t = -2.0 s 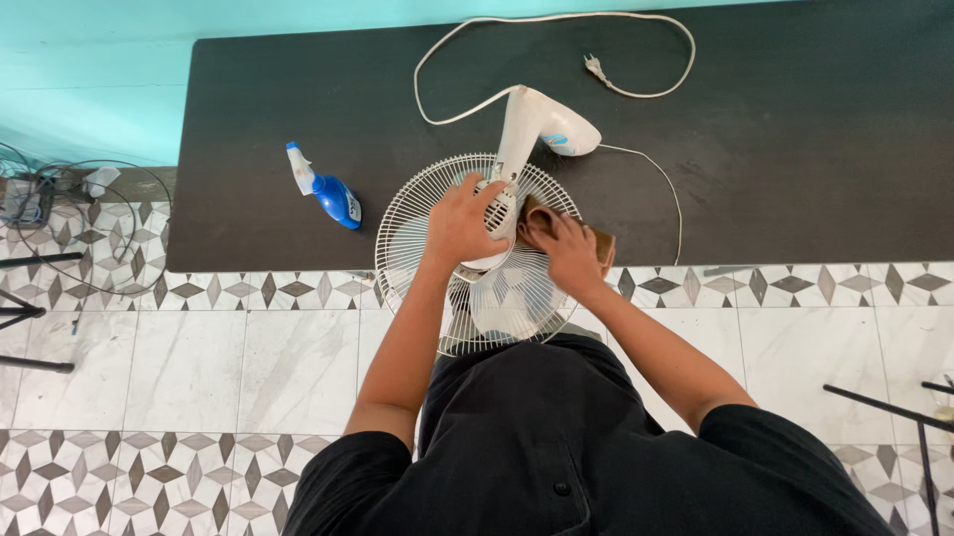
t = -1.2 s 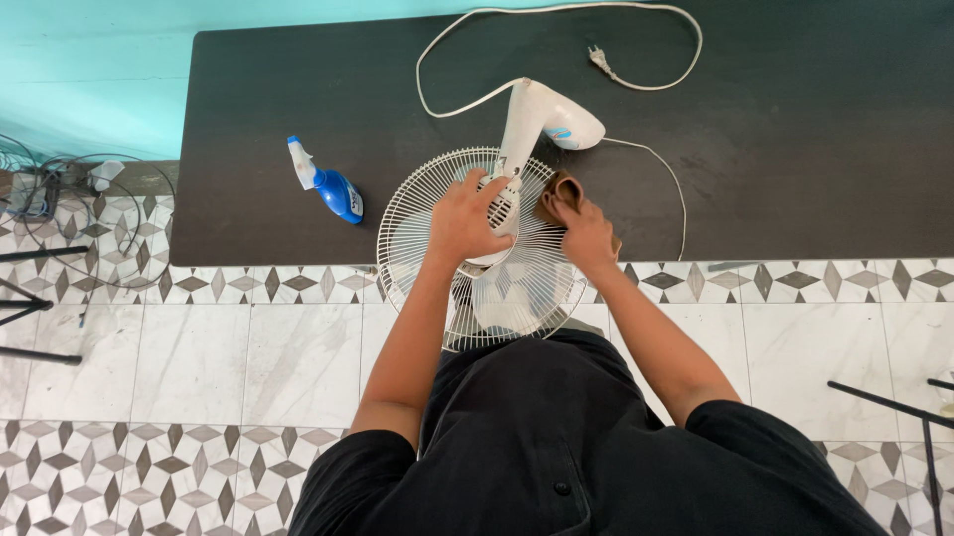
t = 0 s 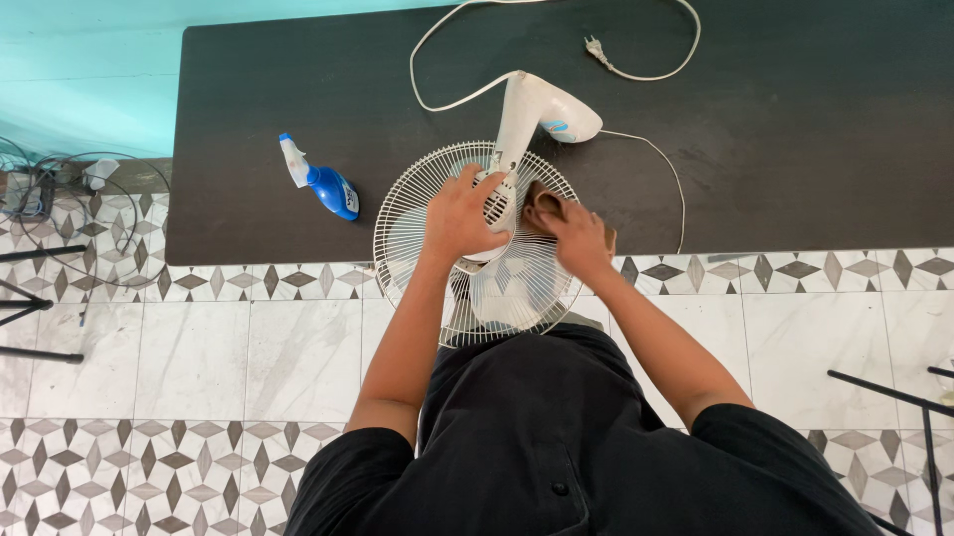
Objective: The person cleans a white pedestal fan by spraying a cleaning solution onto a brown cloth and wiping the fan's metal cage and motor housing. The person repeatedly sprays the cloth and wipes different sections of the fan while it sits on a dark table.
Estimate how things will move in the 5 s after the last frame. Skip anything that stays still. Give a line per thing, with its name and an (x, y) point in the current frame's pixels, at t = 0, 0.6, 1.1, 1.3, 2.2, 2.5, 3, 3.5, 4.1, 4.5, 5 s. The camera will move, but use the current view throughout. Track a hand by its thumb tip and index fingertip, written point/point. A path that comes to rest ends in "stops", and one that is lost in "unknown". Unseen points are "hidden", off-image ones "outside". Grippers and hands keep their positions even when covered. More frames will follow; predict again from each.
white electric fan: (484, 214) (486, 214) (484, 216) (484, 219) (482, 217) (472, 217) (463, 222) (493, 214) stops

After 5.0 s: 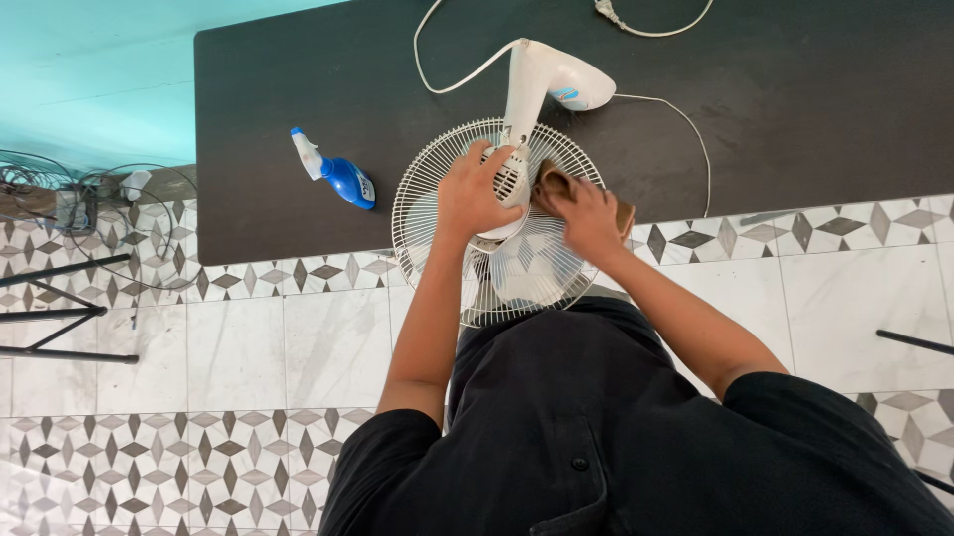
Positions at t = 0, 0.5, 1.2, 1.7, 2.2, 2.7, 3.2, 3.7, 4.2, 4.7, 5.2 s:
white electric fan: (501, 194) (499, 194) (497, 195) (497, 197) (494, 195) (495, 195) (493, 195) (494, 193) (493, 195) (495, 192) (487, 161)
brown cloth: (566, 192) (567, 197) (573, 177) (568, 185) (563, 195) (565, 201) (566, 201) (564, 203) (563, 198) (589, 155) (578, 197)
left hand: (516, 206)/(510, 150) (513, 204)/(508, 150) (512, 206)/(504, 150) (513, 208)/(505, 152) (511, 206)/(504, 150) (511, 205)/(504, 149) (509, 204)/(503, 149) (511, 204)/(505, 149) (510, 208)/(503, 152) (515, 206)/(505, 152) (524, 152)/(490, 102)
right hand: (573, 222)/(551, 197) (568, 222)/(547, 206) (577, 201)/(559, 176) (571, 215)/(551, 189) (569, 222)/(547, 202) (563, 228)/(543, 211) (564, 225)/(544, 211) (566, 230)/(543, 213) (559, 218)/(540, 203) (594, 183)/(580, 151) (602, 224)/(576, 198)

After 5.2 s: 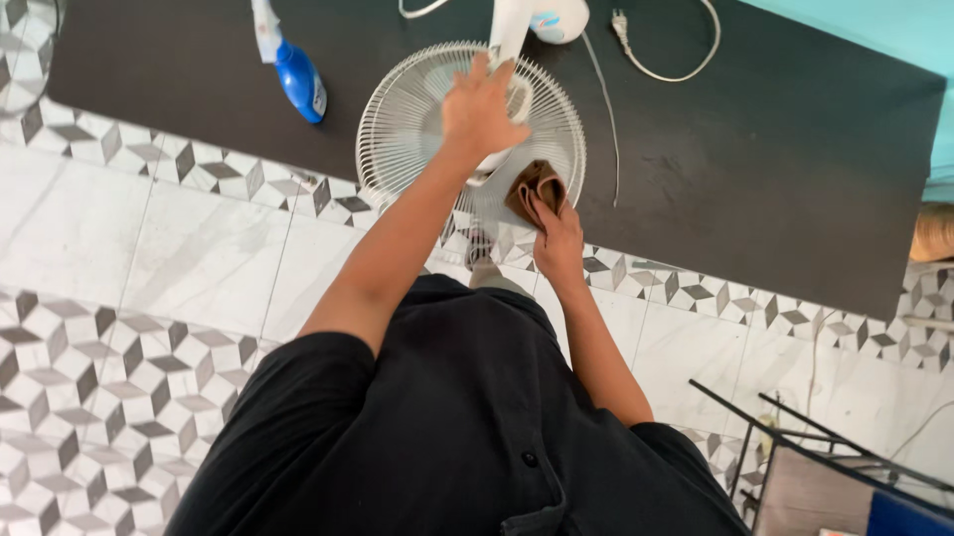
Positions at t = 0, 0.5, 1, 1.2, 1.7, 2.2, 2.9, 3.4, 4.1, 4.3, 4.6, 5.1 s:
brown cloth: (540, 197) (547, 194) (562, 189) (590, 206) (534, 229) (524, 237) (504, 237) (525, 234) (535, 241) (534, 238) (547, 240) (551, 241)
blue spray bottle: (292, 65) (292, 65) (301, 112) (304, 129) (453, 217) (473, 214) (449, 213) (307, 107) (253, 70) (258, 65) (262, 56) (262, 56)
left hand: (516, 130)/(508, 63) (386, 95)/(358, 92) unknown
right hand: (548, 231)/(538, 197) (545, 217)/(540, 183) (564, 217)/(555, 178) (589, 219)/(592, 172) (549, 244)/(553, 196) (540, 249)/(541, 206) (522, 247)/(523, 207) (537, 246)/(543, 205) (546, 248)/(558, 210) (547, 247)/(558, 210) (559, 247)/(576, 209) (563, 251)/(580, 218)

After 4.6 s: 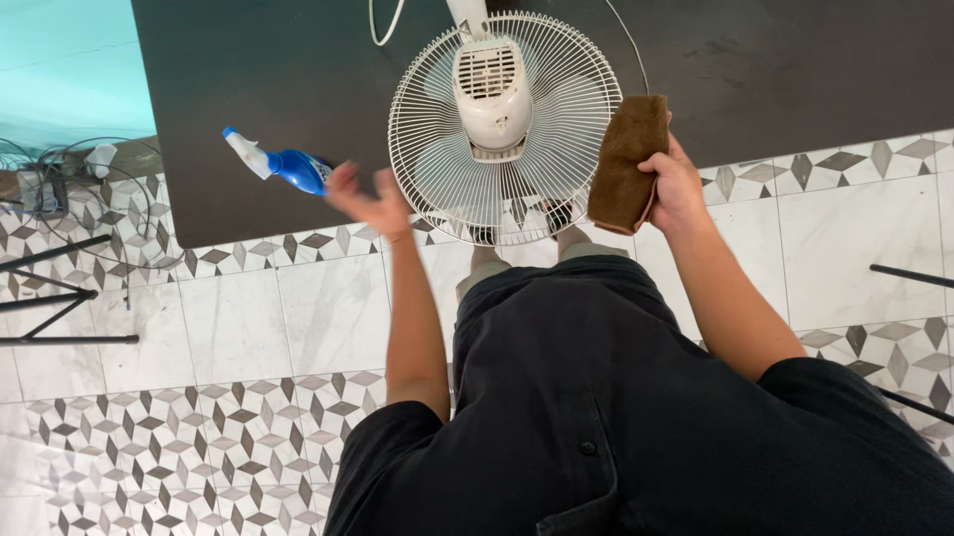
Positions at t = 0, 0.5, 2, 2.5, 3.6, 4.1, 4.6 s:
white electric fan: (498, 103) (510, 91) (491, 143) stops
brown cloth: (628, 164) (634, 161) (578, 112) (572, 127) (584, 118) (592, 107) (585, 109)
left hand: (383, 163)/(341, 162) (529, 98)/(536, 18) (515, 153)/(513, 93) stops
right hand: (644, 165)/(646, 113) (651, 165)/(656, 119) (589, 136)/(562, 111) (587, 146)/(556, 129) (594, 148)/(566, 119) (599, 139)/(576, 108) (591, 139)/(569, 111)

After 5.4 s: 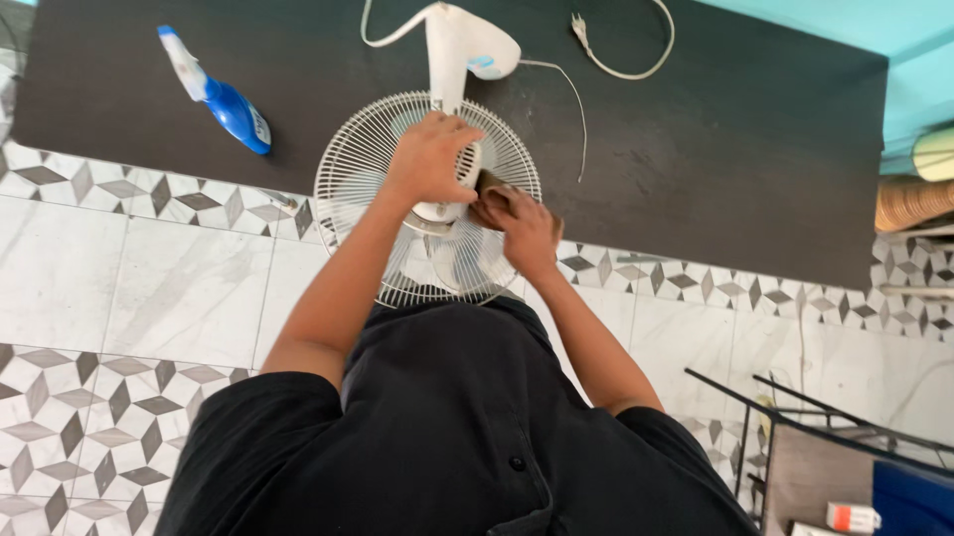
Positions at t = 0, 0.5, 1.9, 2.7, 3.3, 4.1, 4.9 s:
brown cloth: (504, 204) (502, 212) (531, 169) (510, 190) (528, 177) (506, 185) (512, 200)
right hand: (515, 224)/(496, 203) (510, 230)/(485, 209) (533, 200)/(522, 167) (515, 217)/(505, 188) (532, 209)/(525, 175) (514, 215)/(501, 184) (513, 222)/(499, 196)

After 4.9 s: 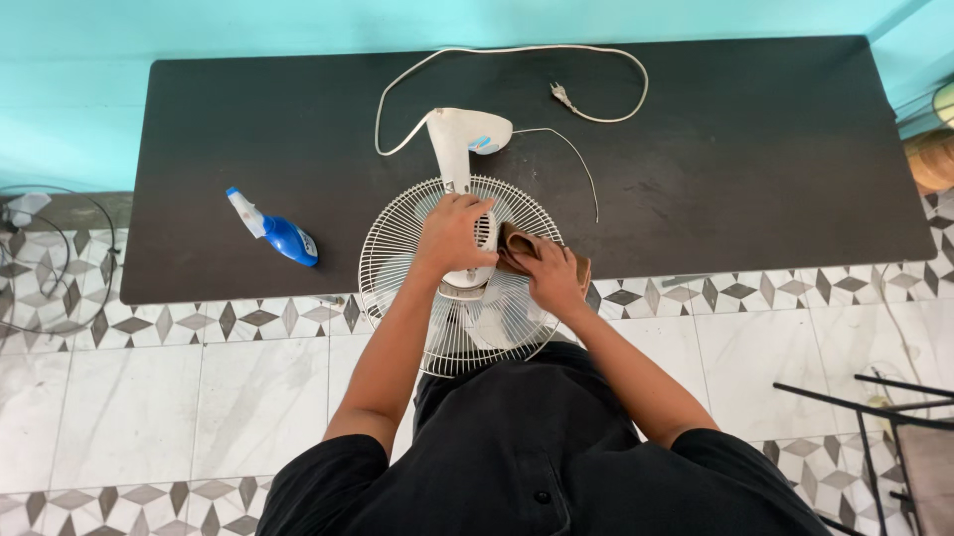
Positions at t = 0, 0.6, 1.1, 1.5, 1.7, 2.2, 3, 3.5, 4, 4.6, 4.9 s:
right hand: (536, 273)/(518, 252) (527, 278)/(511, 248) (521, 277)/(509, 251) (526, 261)/(519, 229) (523, 265)/(516, 235) (526, 274)/(508, 254) (536, 259)/(528, 232) (531, 266)/(522, 238) (533, 265)/(525, 236) (528, 272)/(515, 249) (539, 261)/(528, 235)

